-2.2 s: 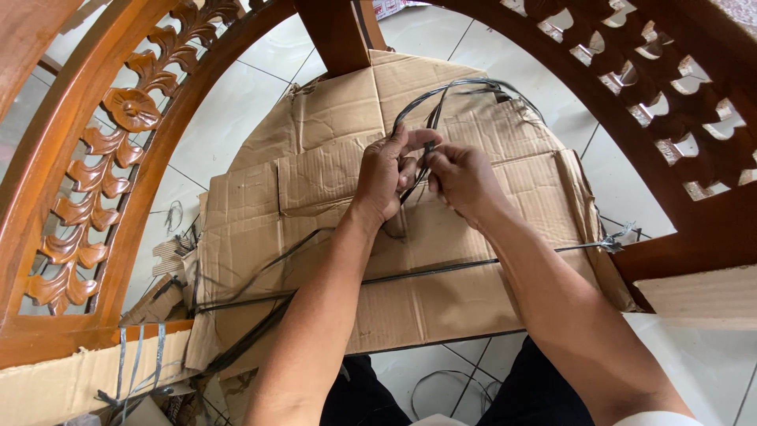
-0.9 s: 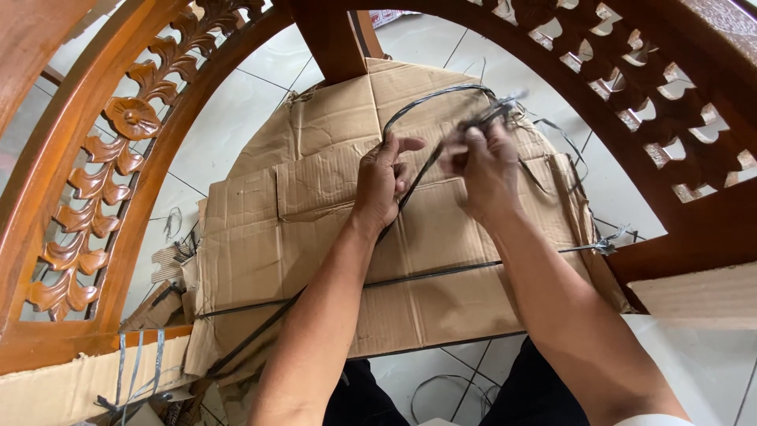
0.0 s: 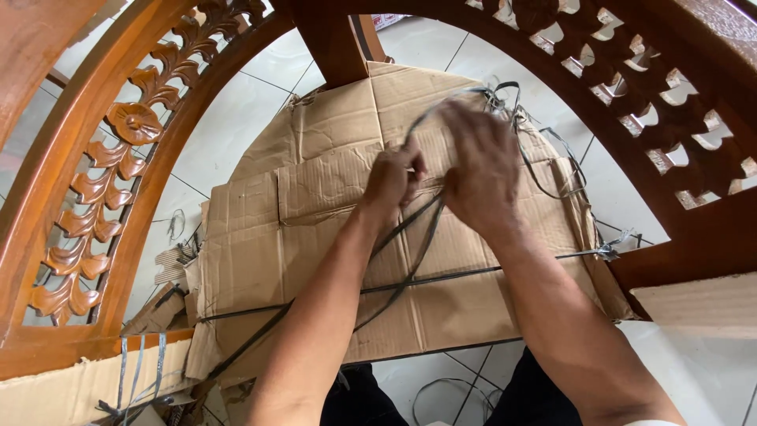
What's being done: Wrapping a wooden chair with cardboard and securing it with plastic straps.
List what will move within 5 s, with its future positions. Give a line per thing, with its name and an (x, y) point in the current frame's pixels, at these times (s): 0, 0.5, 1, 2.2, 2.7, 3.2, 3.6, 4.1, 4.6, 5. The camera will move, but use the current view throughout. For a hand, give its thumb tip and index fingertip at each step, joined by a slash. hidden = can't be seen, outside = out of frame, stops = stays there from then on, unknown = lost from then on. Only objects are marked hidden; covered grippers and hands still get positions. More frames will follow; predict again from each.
long black plastic strap: (438, 199) (450, 197) (455, 190) (458, 185) (460, 178) (455, 177) (469, 154) (467, 154) (463, 161) (475, 134)
left hand: (414, 148)/(421, 173) (418, 141)/(409, 166) (398, 172)/(398, 183) (408, 125)/(416, 142) (402, 120)/(407, 137) (421, 126)/(433, 145) (459, 138)/(465, 152) (461, 141)/(467, 147) (445, 136)/(460, 163) (464, 148)/(472, 174)
right hand: (452, 165)/(440, 113) (441, 149)/(431, 154) (461, 116)/(452, 136) (514, 113)/(488, 103) (512, 116)/(496, 116) (469, 120)/(457, 132) (517, 102)/(502, 76) (510, 111)/(492, 73) (500, 116)/(455, 94) (530, 97)/(502, 106)

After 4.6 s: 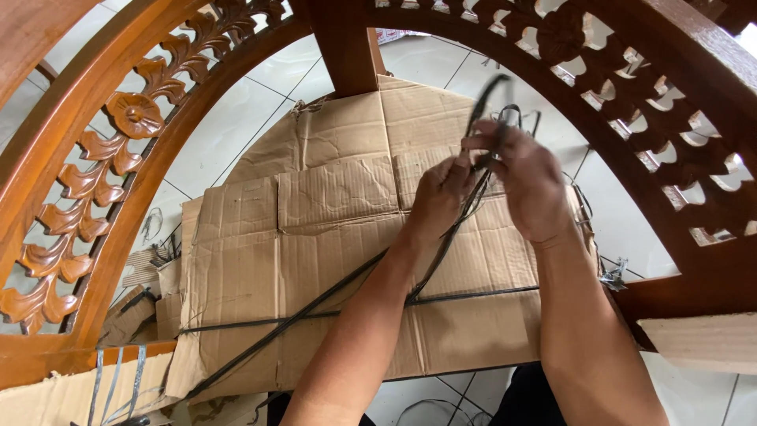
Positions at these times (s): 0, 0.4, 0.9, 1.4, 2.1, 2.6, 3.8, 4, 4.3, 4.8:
long black plastic strap: (480, 183) (492, 159) (494, 160) (482, 163) (480, 170) (484, 154) (441, 182) (444, 173) (434, 175) (437, 175)
left hand: (463, 157)/(475, 185) (481, 171)/(486, 197) (484, 176)/(490, 195) (481, 169)/(488, 190) (472, 165)/(486, 182) (474, 192)/(489, 196) (433, 165)/(418, 156) (434, 155)/(421, 147) (431, 145)/(422, 139) (427, 150)/(417, 145)
right hand: (522, 143)/(479, 119) (549, 129)/(521, 134) (537, 133)/(521, 138) (502, 147)/(488, 152) (490, 151)/(476, 182) (477, 165)/(464, 177) (467, 139)/(469, 141) (467, 108)/(459, 117) (447, 111)/(452, 107) (443, 114)/(446, 106)

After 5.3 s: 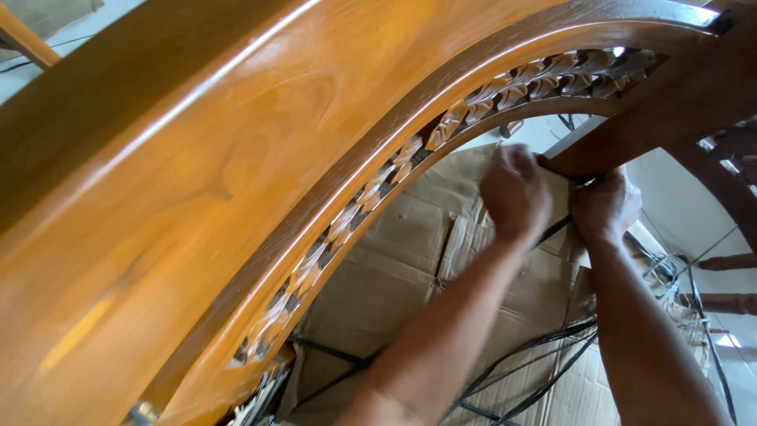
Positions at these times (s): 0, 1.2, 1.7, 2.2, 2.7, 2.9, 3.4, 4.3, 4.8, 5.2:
long black plastic strap: (554, 228) (535, 223) (529, 229) (530, 213) (548, 299) (554, 293) (548, 276) (544, 249) (542, 252) (532, 256)
left hand: (525, 151)/(527, 154) (548, 130)/(536, 133) (549, 134)/(549, 134) (529, 133)/(529, 140) (503, 108)/(484, 121) (503, 96)/(481, 114) (493, 110)/(477, 127) (489, 83)/(477, 95) (488, 106)/(481, 117) (434, 75)/(435, 68)
right hand: (588, 181)/(591, 173) (594, 183)/(582, 176) (579, 191)/(581, 183) (577, 185)/(587, 181) (587, 196)/(587, 189) (585, 197)/(584, 195) (604, 167)/(589, 166) (630, 171)/(644, 146) (612, 168)/(620, 146) (601, 154)/(596, 145)

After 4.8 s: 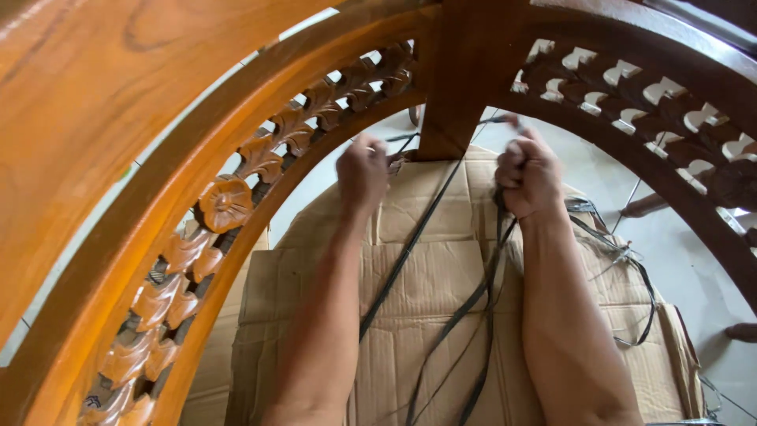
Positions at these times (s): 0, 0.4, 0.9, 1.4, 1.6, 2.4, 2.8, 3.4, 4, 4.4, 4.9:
long black plastic strap: (499, 243) (493, 249) (492, 246) (486, 244) (483, 241) (382, 257) (403, 346) (465, 416) outside outside outside
left hand: (383, 145)/(387, 154) (335, 140)/(334, 134) (339, 137)/(342, 127) (355, 158)/(352, 170) (330, 153)/(330, 175) (351, 381)/(363, 377) outside outside outside outside outside
right hand: (520, 141)/(517, 120) (501, 136)/(494, 130) (511, 130)/(502, 127) (504, 130)/(506, 114) (490, 144)/(490, 124) (438, 183)/(419, 166) (439, 259)/(420, 230) outside outside outside outside

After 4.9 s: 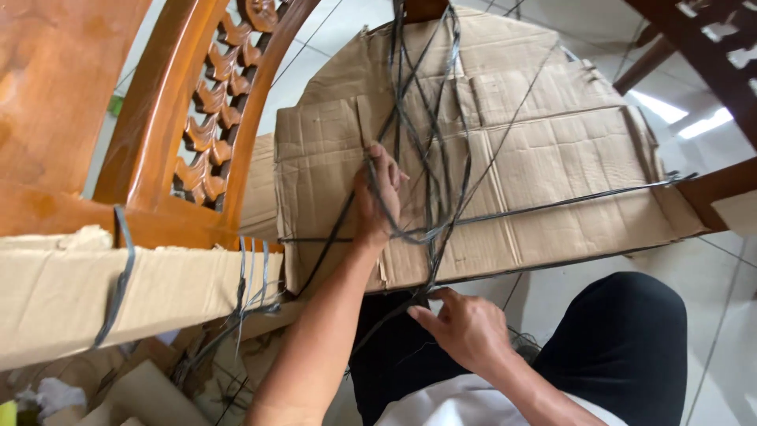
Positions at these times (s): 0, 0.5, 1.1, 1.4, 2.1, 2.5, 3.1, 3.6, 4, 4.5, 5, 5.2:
long black plastic strap: (428, 231) (437, 216) (416, 194) (430, 221) (474, 257) (479, 251) (461, 271) (471, 274) (506, 259) (463, 266) (514, 246) (466, 275)
left hand: (374, 152)/(390, 174) (371, 146)/(386, 178) (393, 195)/(410, 233) (446, 259)/(438, 275) (500, 308)/(485, 321) (511, 327)/(496, 335) (496, 350)/(491, 336) (504, 349)/(506, 364) (528, 379)/(507, 386) (500, 331)/(497, 366) (524, 376)/(525, 356) (510, 338)/(519, 336)
right hand: (417, 307)/(440, 304) (553, 250)/(534, 246) (447, 273)/(463, 234) (453, 260)/(437, 243) (539, 266)/(533, 256) (529, 266)/(489, 259) (525, 384)/(516, 392) (530, 393)/(510, 386) (535, 282)/(506, 277) (526, 391)/(515, 391) (549, 339)/(536, 343) outside

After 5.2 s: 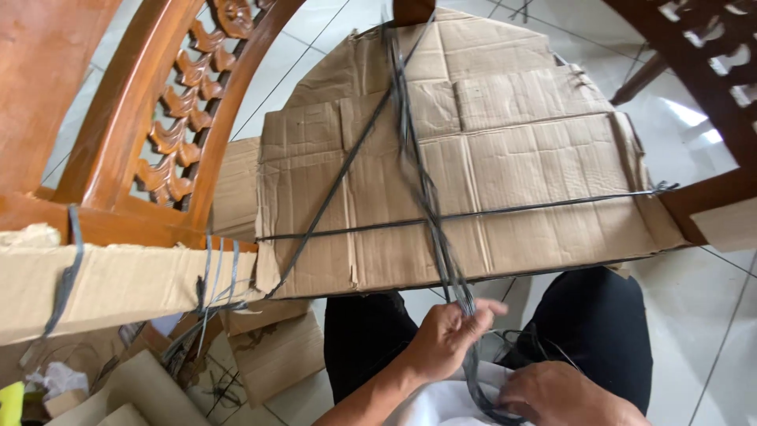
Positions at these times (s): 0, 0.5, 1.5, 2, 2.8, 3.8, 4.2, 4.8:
long black plastic strap: (447, 260) (449, 272) (467, 278) (477, 246) (488, 196) (456, 180) (434, 191) (442, 194)
left hand: (486, 321)/(500, 318) (510, 369)/(507, 350) (539, 393)/(530, 380) (540, 394)/(534, 404) (373, 150)/(355, 134) (377, 77)/(356, 61) (381, 76)/(359, 62) (383, 79)/(361, 69)
right hand: (523, 410)/(509, 408) (539, 319)/(519, 308) (575, 299)/(586, 259) (491, 275)/(472, 265) (530, 232)/(510, 231) (503, 228)/(490, 225) (489, 233)/(478, 229) (492, 247)/(481, 234)

